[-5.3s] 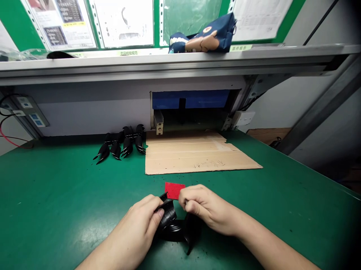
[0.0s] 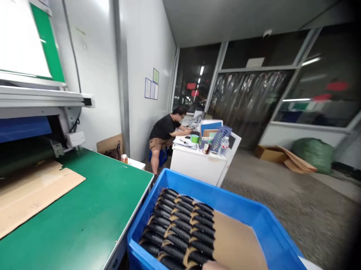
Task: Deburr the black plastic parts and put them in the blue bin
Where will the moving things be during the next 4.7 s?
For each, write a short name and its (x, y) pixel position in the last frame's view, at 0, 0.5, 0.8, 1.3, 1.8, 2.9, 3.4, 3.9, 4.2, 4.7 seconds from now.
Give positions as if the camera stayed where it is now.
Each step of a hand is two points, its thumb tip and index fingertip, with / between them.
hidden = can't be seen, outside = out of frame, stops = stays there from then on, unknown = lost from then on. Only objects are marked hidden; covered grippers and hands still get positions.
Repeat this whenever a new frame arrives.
blue utility knife: hidden (87, 244) hidden hidden hidden outside hidden hidden hidden hidden
right hand: outside outside/(64, 269) unknown

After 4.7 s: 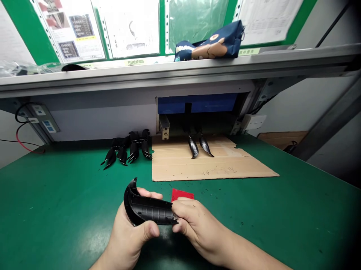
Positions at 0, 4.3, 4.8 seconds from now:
blue utility knife: hidden (237, 175) (261, 168)
curved black plastic part: (193, 148) (193, 148) (215, 145)
curved black plastic part: (205, 146) (208, 150) (214, 145)
right hand: (176, 226)/(179, 227) (207, 166)/(210, 164) (232, 161)/(232, 163)

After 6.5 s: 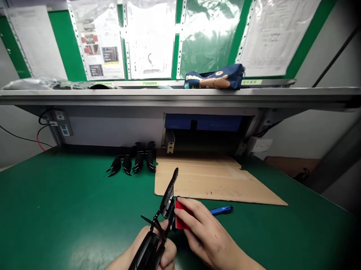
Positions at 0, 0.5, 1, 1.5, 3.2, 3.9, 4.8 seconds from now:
red sanding pad: (181, 215) (180, 217) (200, 206) (188, 228) (182, 239) stops
black plastic runner stem: (155, 223) (158, 224) (156, 225) (152, 223) (168, 202) (171, 212) (175, 201)
curved black plastic part: (148, 254) (143, 256) (145, 258) (146, 257) (172, 247) (152, 245) hidden
curved black plastic part: hidden hidden hidden hidden (184, 223) (196, 252) hidden
curved black plastic part: (169, 194) (175, 197) (175, 198) (172, 196) (210, 218) hidden (192, 215)
curved black plastic part: (171, 216) (175, 216) (179, 217) (174, 210) (158, 181) (180, 189) (188, 230)
left hand: (167, 216)/(161, 261) (171, 222)/(159, 263) (170, 225)/(187, 229) (168, 220)/(183, 228) (165, 208)/(159, 219) (157, 199)/(153, 216) (170, 214)/(163, 219)
right hand: (190, 228)/(176, 214) (188, 230)/(176, 217) (199, 209)/(188, 196) (195, 220)/(187, 229) (193, 208)/(190, 200) (201, 258)/(186, 235) (181, 242)/(181, 215)

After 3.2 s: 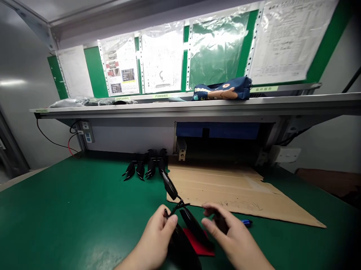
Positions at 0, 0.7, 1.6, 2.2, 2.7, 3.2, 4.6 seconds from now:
black plastic runner stem: (179, 205) (182, 216) (186, 206) (173, 216) (38, 187) hidden hidden
curved black plastic part: (183, 249) (164, 244) hidden hidden hidden (171, 225) (175, 240)
curved black plastic part: (195, 226) (209, 258) hidden hidden hidden hidden (208, 255)
curved black plastic part: (220, 224) hidden (201, 214) stops
curved black plastic part: (169, 185) (191, 195) (199, 235) (195, 238) hidden hidden hidden
left hand: (177, 211)/(171, 222) (169, 202)/(165, 218) (181, 216)/(175, 221) (188, 226)/(185, 231) (120, 172)/(121, 171) (175, 215)/(185, 224) (185, 225)/(189, 250)
right hand: (203, 214)/(201, 207) (214, 266)/(197, 240) (193, 247)/(192, 220) (203, 249)/(190, 231) unknown

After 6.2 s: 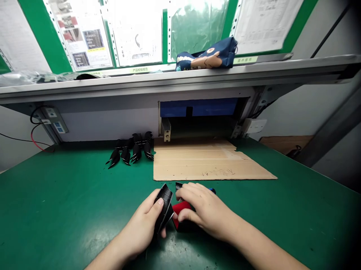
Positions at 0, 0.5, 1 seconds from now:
left hand: (164, 197)/(171, 197) (165, 194)/(170, 201) (166, 198)/(169, 210)
right hand: (175, 211)/(182, 204) (168, 208)/(181, 205) (169, 212)/(178, 208)

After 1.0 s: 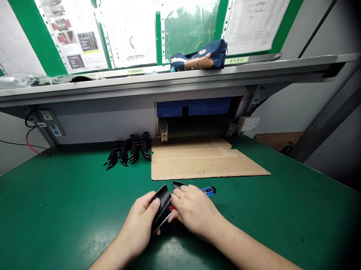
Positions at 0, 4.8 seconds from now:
blue utility knife: (205, 192) outside
left hand: (162, 196)/(166, 208) (177, 207)/(167, 187)
right hand: (167, 210)/(175, 206) outside/(351, 260)

